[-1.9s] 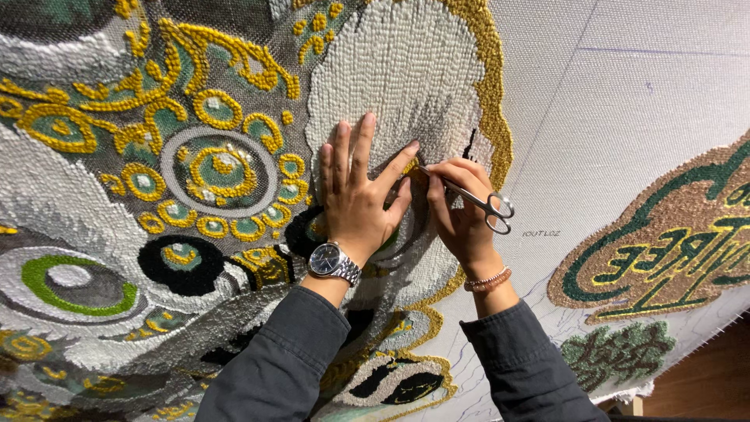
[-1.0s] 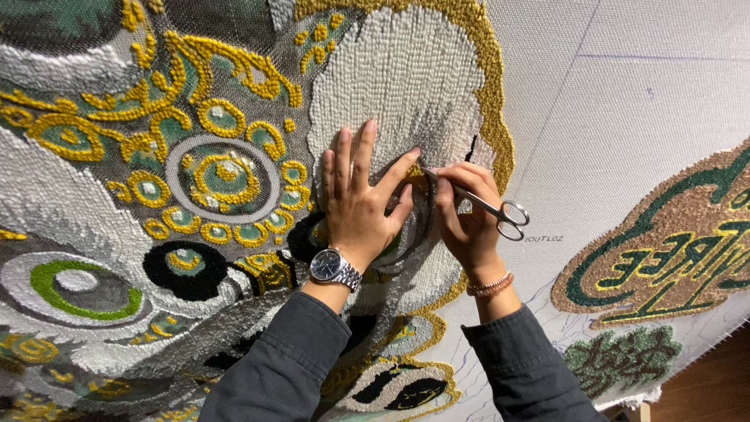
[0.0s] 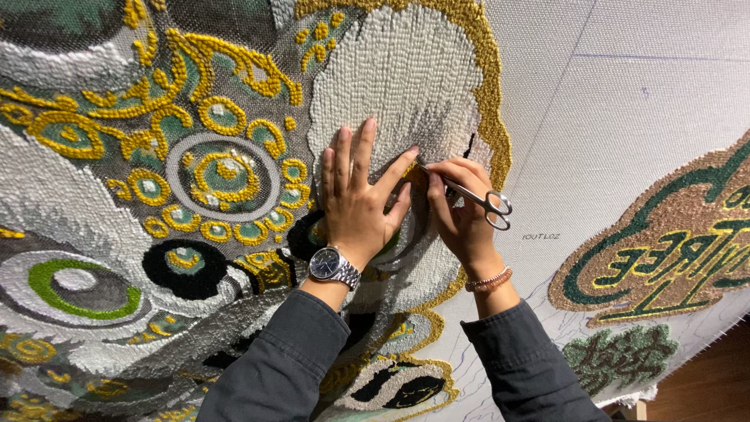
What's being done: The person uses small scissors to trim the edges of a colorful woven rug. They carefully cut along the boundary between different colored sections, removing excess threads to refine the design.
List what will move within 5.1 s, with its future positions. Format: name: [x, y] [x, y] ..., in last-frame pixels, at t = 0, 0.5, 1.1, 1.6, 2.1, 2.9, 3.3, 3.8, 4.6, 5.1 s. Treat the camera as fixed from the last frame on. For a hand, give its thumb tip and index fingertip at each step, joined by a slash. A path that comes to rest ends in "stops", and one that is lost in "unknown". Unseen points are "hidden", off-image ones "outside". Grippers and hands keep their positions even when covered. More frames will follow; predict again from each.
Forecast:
small silver scissors: [469, 196] [474, 195] [465, 193] [478, 198] [475, 195] [473, 196] [472, 194] [467, 194] [491, 201] [478, 197]
left hand: [408, 185]/[415, 152] [407, 185]/[414, 153] [404, 183]/[400, 141] [405, 185]/[402, 142] [405, 187]/[402, 142] [406, 187]/[401, 141] [405, 188]/[400, 142] [406, 186]/[402, 142] [409, 191]/[403, 144] [402, 198]/[413, 168]
right hand: [433, 178]/[433, 167] [436, 176]/[436, 166] [428, 176]/[429, 165] [438, 176]/[439, 166] [436, 176]/[437, 165] [433, 176]/[433, 165] [431, 176]/[432, 164] [431, 177]/[429, 165] [450, 178]/[449, 167] [438, 179]/[439, 170]

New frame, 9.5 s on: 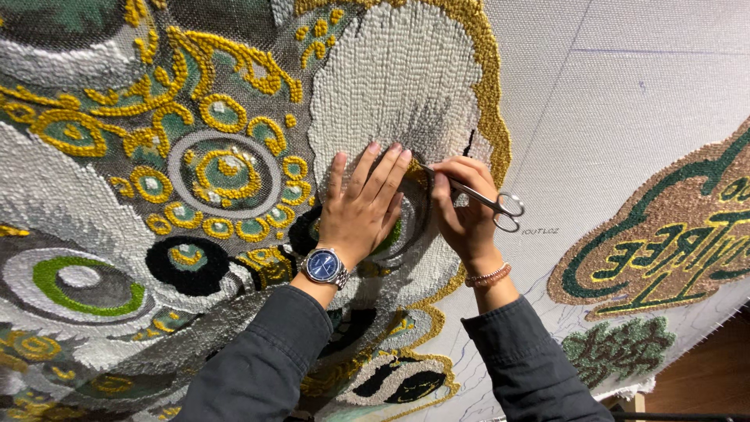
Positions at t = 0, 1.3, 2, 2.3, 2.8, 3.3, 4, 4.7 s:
small silver scissors: [475, 196] [511, 184] [454, 195] [450, 193] [449, 192] [451, 194] [440, 188] [510, 195]
left hand: [401, 196]/[406, 156] [405, 238]/[409, 197] [407, 227]/[390, 177] [406, 227]/[392, 177] [407, 224]/[393, 175] [405, 221]/[391, 171] [403, 224]/[392, 173] [413, 224]/[388, 171]
right hand: [437, 176]/[438, 167] [493, 178]/[485, 172] [426, 188]/[425, 174] [422, 183]/[423, 169] [418, 182]/[420, 169] [419, 182]/[420, 171] [410, 179]/[410, 168] [481, 184]/[478, 175]

